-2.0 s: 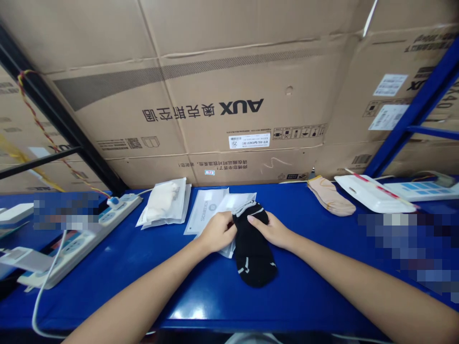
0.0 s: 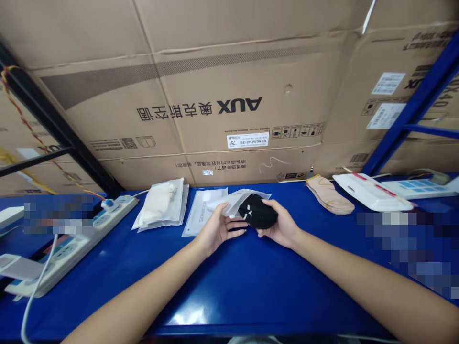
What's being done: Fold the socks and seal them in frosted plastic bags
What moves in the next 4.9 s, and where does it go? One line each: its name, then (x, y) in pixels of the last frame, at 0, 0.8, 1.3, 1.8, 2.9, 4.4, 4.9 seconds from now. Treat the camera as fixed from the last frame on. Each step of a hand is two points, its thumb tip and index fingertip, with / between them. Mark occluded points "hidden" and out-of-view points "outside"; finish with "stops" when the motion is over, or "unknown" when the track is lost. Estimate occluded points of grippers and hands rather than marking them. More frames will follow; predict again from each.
black socks with white markings: (258, 212) (256, 214) (254, 212) (244, 223) (244, 222) (256, 238) (255, 237)
frosted plastic bag with logo: (242, 204) (241, 210) (237, 207) (236, 220) (241, 218) (257, 236) (256, 235)
left hand: (229, 202)/(242, 211) (261, 228)/(263, 248) (245, 219)/(250, 235) (265, 253)/(267, 244) (237, 204)/(236, 205) (256, 226)/(255, 224) (252, 219)/(251, 216)
right hand: (260, 201)/(252, 211) (255, 205)/(253, 207) (256, 205)/(254, 206) (249, 219)/(243, 218) (247, 228)/(242, 221) unknown

